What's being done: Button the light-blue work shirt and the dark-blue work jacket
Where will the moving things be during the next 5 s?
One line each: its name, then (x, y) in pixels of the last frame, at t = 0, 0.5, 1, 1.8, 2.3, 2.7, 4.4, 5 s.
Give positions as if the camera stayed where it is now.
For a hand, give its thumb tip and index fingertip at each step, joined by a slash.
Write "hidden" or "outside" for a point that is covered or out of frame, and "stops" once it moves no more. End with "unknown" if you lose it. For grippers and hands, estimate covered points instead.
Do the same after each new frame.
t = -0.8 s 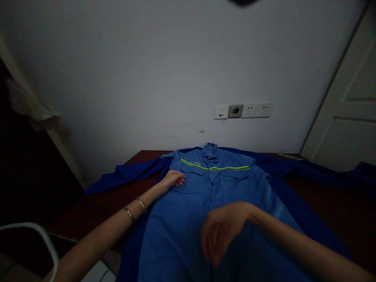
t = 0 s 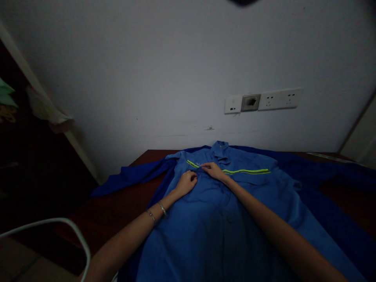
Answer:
left hand: (195, 178)/(198, 177) (198, 174)/(200, 176) (196, 171)/(198, 171) stops

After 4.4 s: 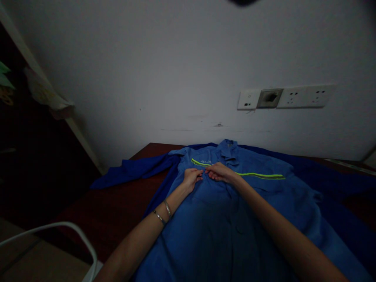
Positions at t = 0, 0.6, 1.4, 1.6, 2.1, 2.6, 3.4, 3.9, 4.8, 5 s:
light-blue work shirt: (234, 211) (234, 212) (234, 213) (233, 213) (233, 213) (234, 213) (233, 219) (230, 216) (230, 213) (230, 212)
left hand: (205, 171)/(202, 174) (203, 170)/(202, 173) (203, 172)/(205, 170) (203, 172)/(204, 171) (201, 171)/(203, 171) (198, 169)/(200, 170) (205, 170)/(212, 172) (264, 189)/(271, 186) (258, 173)/(258, 178) (258, 172)/(259, 177)
right hand: (204, 169)/(206, 173) (205, 171)/(206, 172) (205, 171)/(207, 173) (205, 171)/(207, 174) (204, 172)/(207, 174) (203, 170)/(207, 174) (266, 177)/(269, 182) (274, 183)/(278, 189) (266, 186)/(263, 184) (266, 186)/(262, 185)

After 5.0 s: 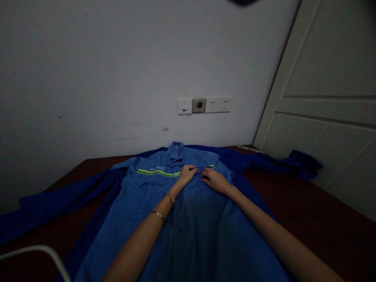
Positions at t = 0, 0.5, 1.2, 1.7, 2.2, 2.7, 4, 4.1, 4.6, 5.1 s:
left hand: (197, 169)/(198, 173) (200, 168)/(203, 171) (200, 170)/(197, 175) (198, 169)/(198, 175) (199, 174)/(202, 173) stops

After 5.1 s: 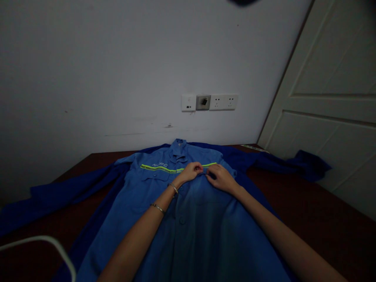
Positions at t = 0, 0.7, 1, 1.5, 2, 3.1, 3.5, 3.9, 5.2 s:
left hand: (202, 171)/(203, 172) (202, 172)/(203, 173) (202, 172)/(204, 173) (202, 173)/(204, 174) (203, 173)/(203, 173) (202, 174)/(204, 175) (208, 176)/(202, 177) (206, 177)/(202, 175) (203, 176)/(204, 175)

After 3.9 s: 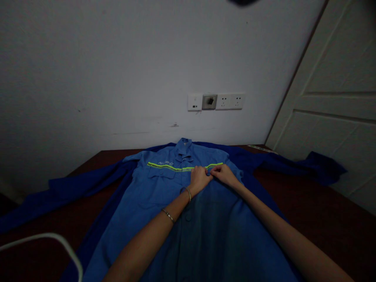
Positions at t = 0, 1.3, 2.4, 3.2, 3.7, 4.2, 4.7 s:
left hand: (211, 176)/(208, 175) (208, 175)/(209, 174) (206, 173)/(208, 179) (147, 170)/(143, 169) (139, 176)/(134, 179) (135, 178)/(132, 179) (131, 182)/(129, 180)
right hand: (212, 172)/(210, 174) (211, 172)/(211, 175) (213, 172)/(212, 175) (234, 175)/(240, 175) (235, 176)/(237, 172) (237, 178)/(239, 175) (238, 179)/(240, 175)

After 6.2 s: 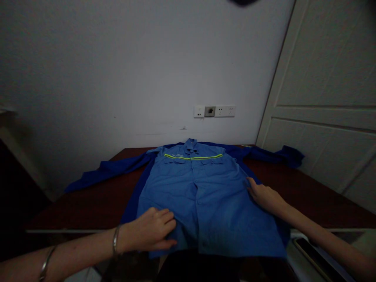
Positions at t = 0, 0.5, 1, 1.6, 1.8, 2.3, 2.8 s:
left hand: (172, 245)/(168, 231) (165, 248)/(163, 240) (164, 265)/(159, 252) (160, 243)/(157, 224) (153, 232)/(151, 229) (144, 219)/(127, 228) (142, 215)/(125, 222)
right hand: (249, 189)/(247, 181) (254, 193)/(251, 185) (258, 191)/(257, 187) (263, 195)/(259, 187) (271, 208)/(264, 194) (274, 216)/(274, 209) (273, 230)/(279, 237)

